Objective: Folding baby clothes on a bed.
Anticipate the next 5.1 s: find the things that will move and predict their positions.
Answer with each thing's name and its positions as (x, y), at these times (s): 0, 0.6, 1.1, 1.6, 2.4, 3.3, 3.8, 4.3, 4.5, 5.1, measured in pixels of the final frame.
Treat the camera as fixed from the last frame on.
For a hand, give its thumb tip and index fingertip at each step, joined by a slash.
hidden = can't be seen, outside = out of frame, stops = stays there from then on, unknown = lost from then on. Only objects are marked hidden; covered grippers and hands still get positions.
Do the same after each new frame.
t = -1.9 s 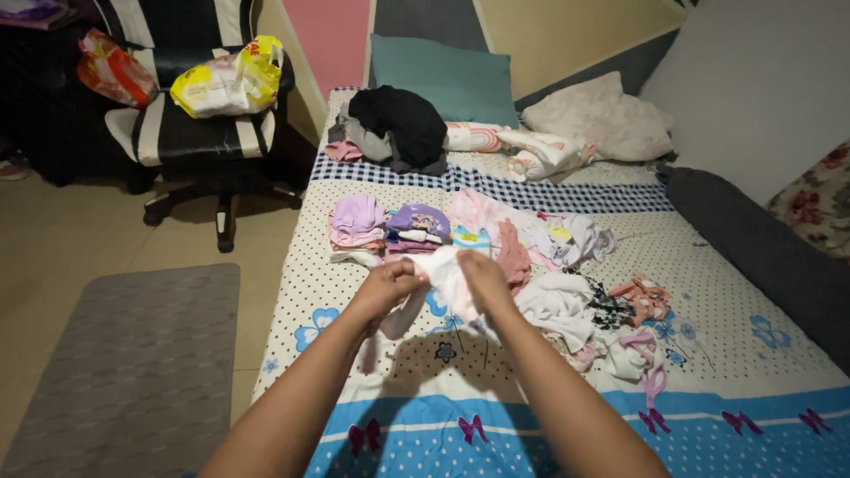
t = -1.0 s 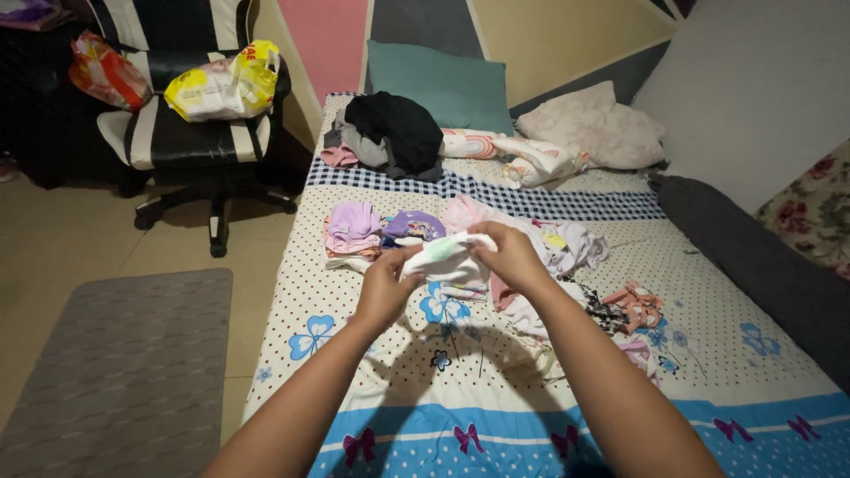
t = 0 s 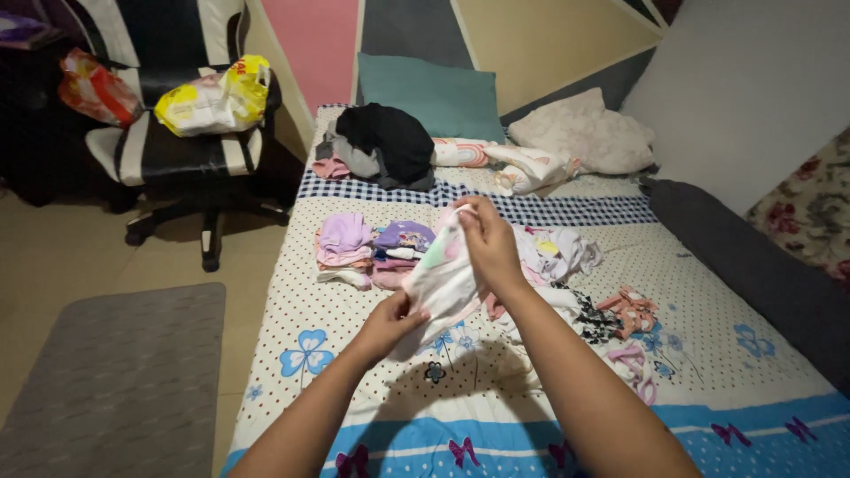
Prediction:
white cloth with pink trim: (442, 279) (465, 265) (512, 213) (498, 253) (494, 262) stops
plain white rectangular cloth: (558, 305) (558, 305) (558, 305) (558, 305) (558, 305) (499, 303) (423, 283) (408, 279) (405, 296) (412, 249)
left hand: (427, 313)/(425, 295) (417, 340)/(403, 315) (402, 361)/(406, 350) (396, 376)/(406, 352) (392, 361)/(403, 346) (422, 355)/(407, 334) (410, 268)/(412, 254) (397, 270)/(387, 258) (414, 248)/(402, 214) (384, 199)/(383, 203)
right hand: (461, 216)/(458, 208) (496, 231)/(500, 230) (522, 210)/(527, 213) (481, 313)/(482, 310) (514, 341)/(525, 307) (535, 293)/(514, 283) (458, 281)/(483, 262) (417, 265)/(421, 258) (423, 237)/(420, 232) (475, 140)/(469, 143)

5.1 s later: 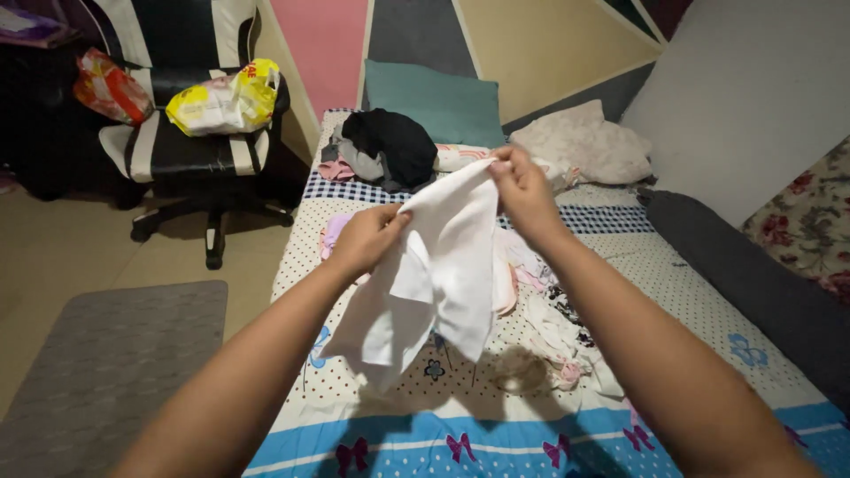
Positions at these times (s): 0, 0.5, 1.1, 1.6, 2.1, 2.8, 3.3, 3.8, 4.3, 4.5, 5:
plain white rectangular cloth: (432, 266) (458, 239) (451, 216) (427, 252) (453, 270) (478, 252) (478, 308) (536, 266) (521, 289) (501, 296) (421, 228)
left hand: (404, 216)/(402, 220) (385, 158)/(394, 166) (343, 102)/(347, 107) (364, 143)/(366, 153) (362, 288)/(358, 333) (346, 250)/(349, 247) (374, 260)/(385, 274) (370, 291)/(370, 299) (446, 303)/(470, 311) (371, 266)/(375, 268) (311, 135)/(297, 119)
right hand: (494, 165)/(487, 167) (499, 150)/(499, 151) (587, 157)/(586, 161) (521, 259)/(505, 272) (539, 152)/(510, 143) (565, 138)/(547, 135) (534, 180)/(521, 180) (574, 150)/(552, 142) (565, 138)/(552, 154) (585, 150)/(577, 162) (573, 163)/(585, 140)

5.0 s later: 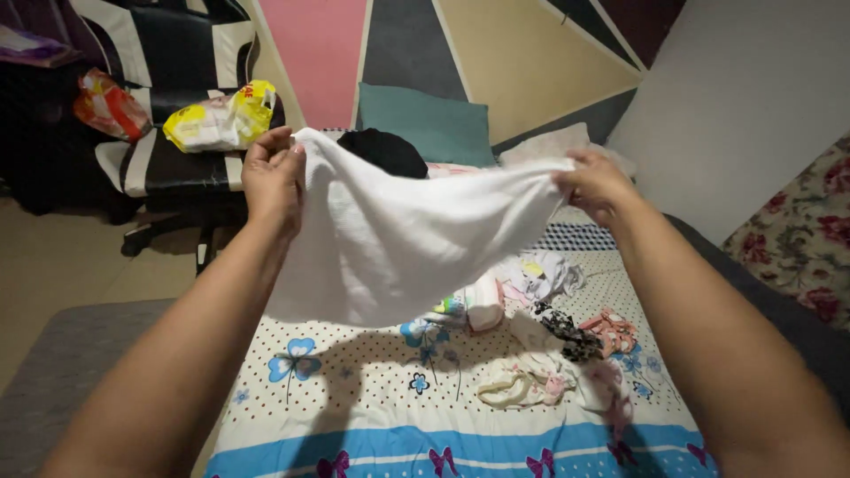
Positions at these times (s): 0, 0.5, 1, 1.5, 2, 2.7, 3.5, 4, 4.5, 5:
plain white rectangular cloth: (405, 236) (422, 231) (426, 264) (417, 258) (451, 268) (408, 311) (423, 290) (423, 335) (418, 368) (411, 364)
left hand: (300, 146)/(287, 130) (290, 149)/(275, 134) (312, 179)/(315, 160) (303, 179)/(301, 174) (301, 145)/(320, 134) (429, 171)/(405, 127) (389, 213)/(381, 199) (369, 362)/(373, 338) (377, 377)/(375, 356) (406, 386)/(409, 360)
right hand: (555, 175)/(567, 153) (572, 159)/(564, 144) (585, 178)/(569, 171) (561, 215)/(561, 210) (545, 146)/(550, 130) (444, 183)/(430, 183) (501, 199)/(504, 202) (491, 319)/(483, 314) (465, 358)/(464, 359) (412, 381)/(422, 354)

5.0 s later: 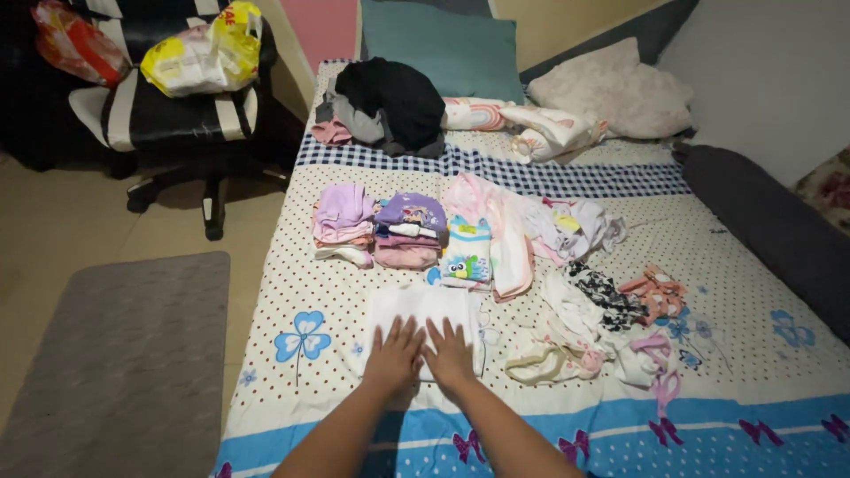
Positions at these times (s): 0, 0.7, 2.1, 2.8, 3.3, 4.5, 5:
plain white rectangular cloth: (422, 329) (419, 325) (412, 330) (398, 331) (381, 324) (333, 298) (333, 298)
left hand: (418, 353)/(420, 326) (415, 345)/(386, 297) (384, 321)/(367, 322) (394, 339)/(391, 309) (341, 295)/(291, 287) (393, 332)/(385, 298) (454, 370)/(432, 318)
right hand: (424, 347)/(434, 318) (433, 307)/(432, 292) (443, 317)/(451, 294) (408, 334)/(416, 305) (389, 312)/(394, 296) (492, 322)/(493, 312) (535, 330)/(540, 307)

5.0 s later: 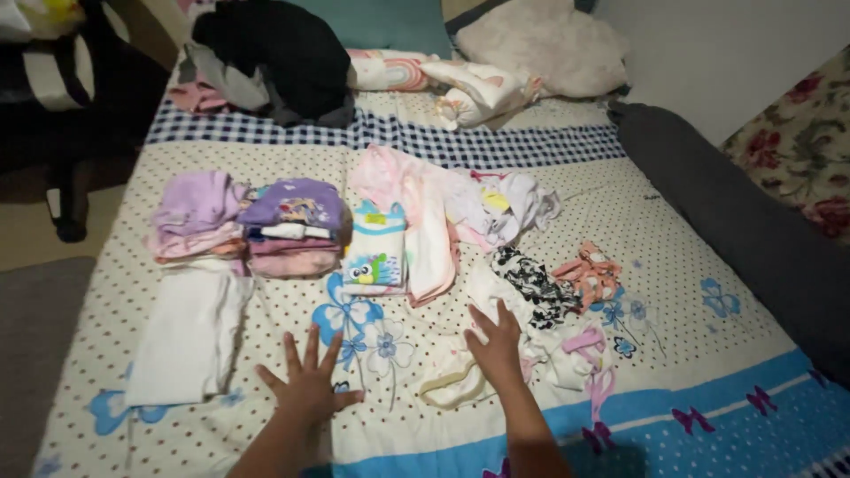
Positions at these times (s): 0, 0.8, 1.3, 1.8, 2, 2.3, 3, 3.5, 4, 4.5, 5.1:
white baby pants: (494, 295) (417, 270) (352, 338) (372, 364) (395, 396) (404, 407) (360, 392) (351, 383) (363, 271) (307, 263) (301, 285)
left hand: (367, 401)/(339, 335) (352, 347)/(337, 335) (347, 355)/(339, 326) (342, 357)/(359, 328) (365, 368)/(386, 342) (402, 386)/(412, 337) (344, 354)/(342, 333) (302, 333)/(296, 324) (236, 161)/(222, 146) outside/(133, 11) (292, 89)/(307, 107)
right hand: (465, 335)/(471, 307) (438, 313)/(434, 282) (394, 342)/(386, 324) (415, 337)/(426, 287) (396, 384)/(397, 339) (405, 357)/(409, 335) (406, 351)/(408, 335) (426, 323)/(422, 311) (497, 114)/(498, 98) (568, 26)/(544, 35) (285, 103)/(310, 120)

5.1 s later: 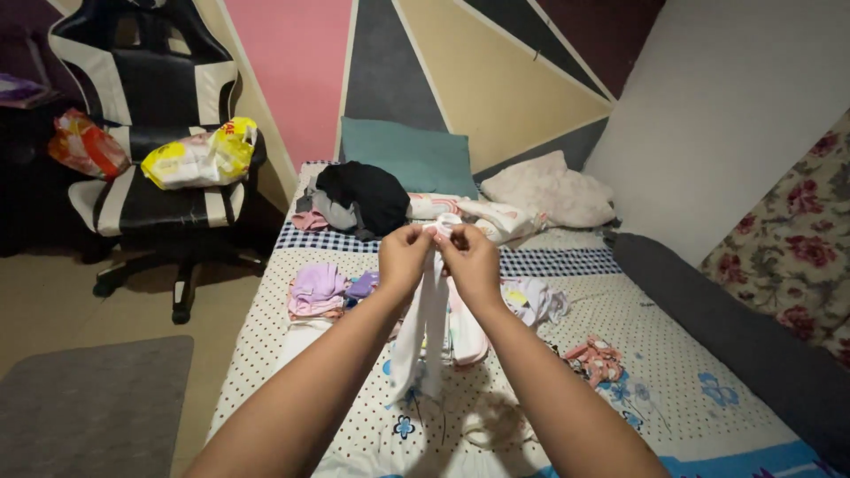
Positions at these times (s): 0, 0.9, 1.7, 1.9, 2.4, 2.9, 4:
white baby pants: (425, 319) (441, 333) (444, 268) (426, 315) (389, 404) (380, 417) (418, 414)
left hand: (432, 229)/(434, 236) (435, 287)/(427, 263) (362, 361)/(366, 353) (313, 354)/(332, 350) (296, 386)/(284, 390) (298, 399)/(284, 403) (398, 455)/(400, 416)
right hand: (437, 235)/(442, 241) (444, 236)/(452, 215) (502, 150)/(519, 159) (521, 235)/(531, 238) (489, 371)/(498, 377) (396, 424)/(408, 392) (414, 407)/(425, 390)

